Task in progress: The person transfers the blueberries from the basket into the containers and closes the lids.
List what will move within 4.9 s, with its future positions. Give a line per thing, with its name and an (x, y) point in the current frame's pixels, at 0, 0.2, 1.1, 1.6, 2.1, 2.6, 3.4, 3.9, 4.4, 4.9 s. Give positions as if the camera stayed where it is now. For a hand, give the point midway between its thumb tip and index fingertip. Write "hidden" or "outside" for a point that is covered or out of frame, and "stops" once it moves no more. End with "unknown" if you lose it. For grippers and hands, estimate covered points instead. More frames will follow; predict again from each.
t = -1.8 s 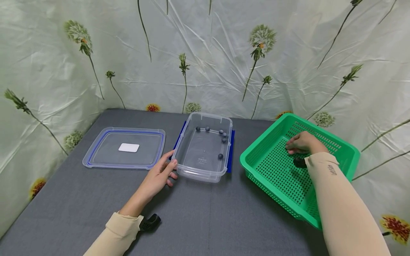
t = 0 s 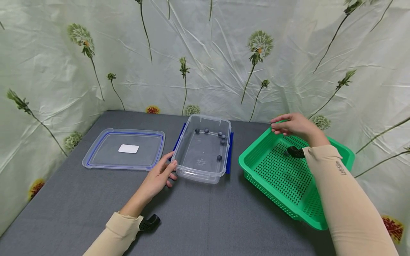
blueberry: (272, 126) (267, 124) (238, 122) (226, 125) (219, 129) (217, 148) stops
right hand: (270, 123) (265, 122) (236, 122) (224, 125) (216, 129) (215, 129) (223, 127) (232, 124) (243, 123) (255, 124)

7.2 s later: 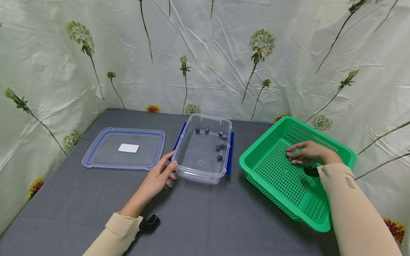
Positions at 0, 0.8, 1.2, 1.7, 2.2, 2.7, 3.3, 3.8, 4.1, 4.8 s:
blueberry: (288, 154) (287, 154) (288, 154) (288, 151) (283, 139) (268, 125) (241, 123) (227, 125) (222, 127) (214, 127)
right hand: (287, 154) (286, 156) (286, 156) (286, 151) (282, 139) (268, 126) (241, 123) (226, 125) (220, 127) (211, 127)

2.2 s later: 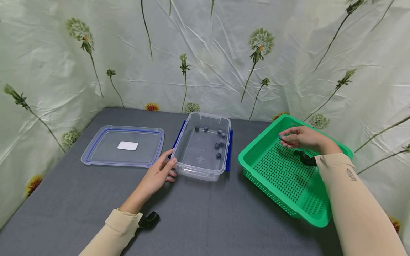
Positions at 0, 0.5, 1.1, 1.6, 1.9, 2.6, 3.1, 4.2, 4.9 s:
blueberry: (281, 137) (267, 123) (240, 121) (227, 123) (221, 125) (213, 125) (206, 129) (205, 134) (205, 134)
right hand: (280, 138) (267, 124) (240, 121) (226, 123) (220, 125) (211, 125) (206, 126) (228, 117) (247, 118)

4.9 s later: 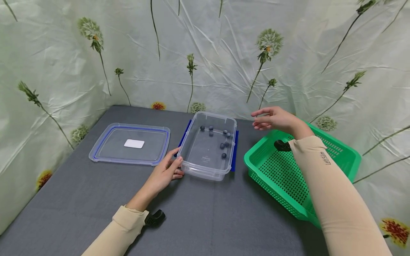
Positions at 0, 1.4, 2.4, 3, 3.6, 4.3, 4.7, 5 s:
blueberry: (302, 154) (302, 154) (302, 154) (302, 153) (302, 152) (294, 137) (286, 131) (278, 129)
right hand: (253, 118) (291, 133) (303, 151) (303, 153) (301, 153) (291, 138) (284, 132) (276, 129)

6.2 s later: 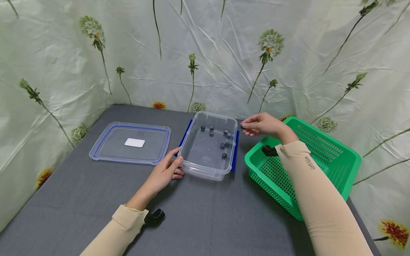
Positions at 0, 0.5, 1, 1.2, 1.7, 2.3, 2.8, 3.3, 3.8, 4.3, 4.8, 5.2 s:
blueberry: (242, 126) (227, 127) (223, 150) stops
right hand: (241, 126) (228, 127) (224, 126) (225, 125) (230, 124) (245, 123) (260, 124) (273, 125) (287, 131) (300, 143) (308, 151) (308, 155)

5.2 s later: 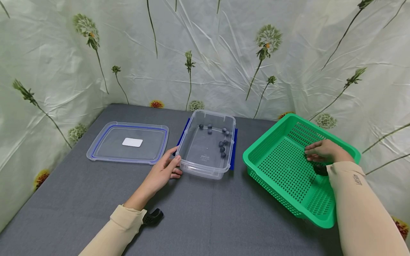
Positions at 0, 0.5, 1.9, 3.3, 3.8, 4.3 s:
blueberry: (306, 154) (307, 153) (291, 133) (254, 119) (241, 118) (228, 120)
right hand: (306, 152) (306, 155) (290, 132) (253, 120) (240, 118) (226, 120)

